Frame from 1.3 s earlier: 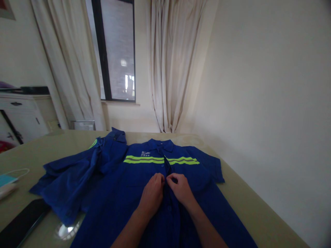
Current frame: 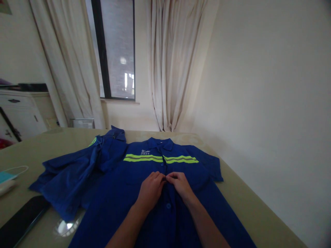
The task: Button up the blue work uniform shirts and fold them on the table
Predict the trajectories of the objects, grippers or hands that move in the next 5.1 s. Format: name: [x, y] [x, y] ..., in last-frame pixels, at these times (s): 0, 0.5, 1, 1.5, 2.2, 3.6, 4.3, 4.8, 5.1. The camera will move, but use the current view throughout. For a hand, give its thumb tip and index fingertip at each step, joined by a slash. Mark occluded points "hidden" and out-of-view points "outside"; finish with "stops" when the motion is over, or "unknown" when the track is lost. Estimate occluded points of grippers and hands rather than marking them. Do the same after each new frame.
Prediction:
blue work shirt with full-width reflective stripe: [164, 196] [167, 200] [167, 203] [165, 200] [165, 198] [164, 199] [164, 199] [164, 201] [166, 211]
left hand: [163, 180]/[166, 181] [164, 182]/[166, 178] [168, 211]/[168, 190] [160, 174]/[162, 172] [160, 173]/[163, 173] [162, 172]/[165, 170] [162, 173]/[165, 170] [162, 172]/[161, 164] [161, 192]/[163, 180]
right hand: [167, 177]/[165, 179] [171, 176]/[170, 167] [169, 177]/[163, 167] [165, 172]/[167, 173] [170, 170]/[168, 170] [168, 170]/[164, 172] [166, 171]/[165, 172] [169, 173]/[165, 171] [163, 171]/[165, 172]

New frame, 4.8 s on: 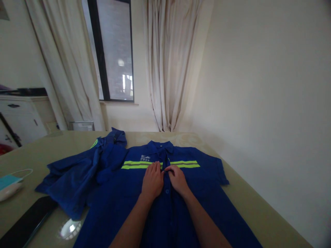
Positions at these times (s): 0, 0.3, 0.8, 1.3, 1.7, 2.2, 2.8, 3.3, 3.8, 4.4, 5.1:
blue work shirt with full-width reflective stripe: [165, 198] [167, 207] [166, 203] [165, 204] [165, 204] [165, 203] stops
left hand: [162, 170]/[162, 162] [163, 190]/[164, 178] [162, 170]/[163, 166] [161, 166]/[163, 167] [161, 167]/[164, 168] [164, 166]/[165, 167] [163, 169]/[167, 166] [163, 167]/[165, 166] [160, 165]/[164, 165] [160, 169]/[161, 167] [159, 167]/[162, 164]
right hand: [170, 172]/[165, 170] [163, 169]/[165, 170] [168, 165]/[167, 169] [167, 167]/[165, 165] [166, 169]/[163, 167] [167, 167]/[163, 167] [167, 165]/[167, 167] [167, 164]/[165, 166] [169, 161]/[168, 162] [167, 166]/[163, 165] [165, 170]/[160, 168]

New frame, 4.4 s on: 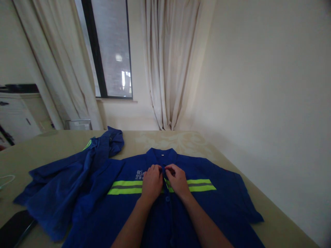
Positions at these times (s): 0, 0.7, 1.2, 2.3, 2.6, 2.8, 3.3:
blue work shirt with full-width reflective stripe: [167, 210] [165, 211] [165, 210] [164, 214] [166, 209] [166, 204] [167, 203]
left hand: [160, 173]/[161, 171] [159, 171]/[162, 167] [158, 171]/[161, 167] [162, 174]/[167, 167] [168, 193]/[166, 176] [180, 209]/[172, 187] [178, 192]/[175, 176]
right hand: [167, 170]/[164, 169] [165, 175]/[160, 172] [166, 174]/[163, 169] [163, 179]/[160, 168] [163, 169]/[161, 160] [162, 164]/[161, 156] [170, 162]/[166, 162]

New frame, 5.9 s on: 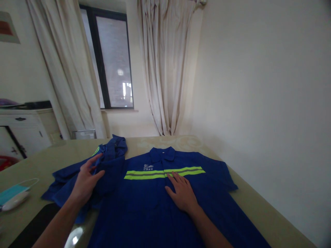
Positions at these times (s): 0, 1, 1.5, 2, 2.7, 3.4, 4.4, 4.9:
blue work shirt with full-width reflective stripe: [165, 203] [165, 202] [165, 198] [165, 199] [166, 199] [162, 191] [166, 208] [163, 197]
right hand: [167, 186]/[167, 174] [171, 178]/[173, 171] [215, 169]/[224, 170] [215, 157]/[215, 162] [190, 181]/[191, 174] [180, 158]/[186, 153] unknown

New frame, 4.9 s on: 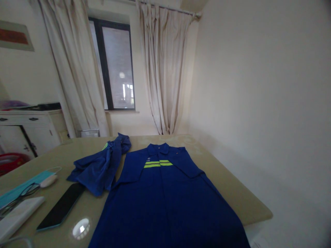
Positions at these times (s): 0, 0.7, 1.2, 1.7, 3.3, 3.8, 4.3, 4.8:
blue work shirt with full-width reflective stripe: [162, 184] [155, 159] [153, 161] [160, 178] [180, 165] [181, 150] [190, 149] [190, 151]
blue work shirt with thin reflective pocket stripe: [101, 165] [101, 165] [101, 165] [101, 165] [101, 165] [101, 165] [105, 163] [156, 186]

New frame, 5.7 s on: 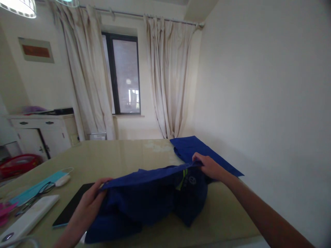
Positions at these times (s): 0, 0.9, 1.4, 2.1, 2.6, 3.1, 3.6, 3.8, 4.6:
blue work shirt with thin reflective pocket stripe: [153, 196] [149, 151] [167, 181] [155, 184] [158, 179] [163, 171] [167, 169] [178, 188] [164, 186]
left hand: [106, 191]/[112, 185] [125, 168]/[124, 162] [155, 194]/[156, 187] [109, 167]/[106, 161] [142, 183]/[143, 175] [145, 179]/[147, 175] [128, 170]/[132, 171] [131, 186]/[137, 192] [155, 179]/[152, 169]
right hand: [198, 167]/[194, 164] [187, 133]/[182, 126] [193, 177]/[193, 175] [194, 191]/[193, 193] [194, 174]/[195, 177] [202, 171]/[205, 165] [220, 158]/[222, 153] [227, 174]/[222, 167] [166, 150]/[166, 145]

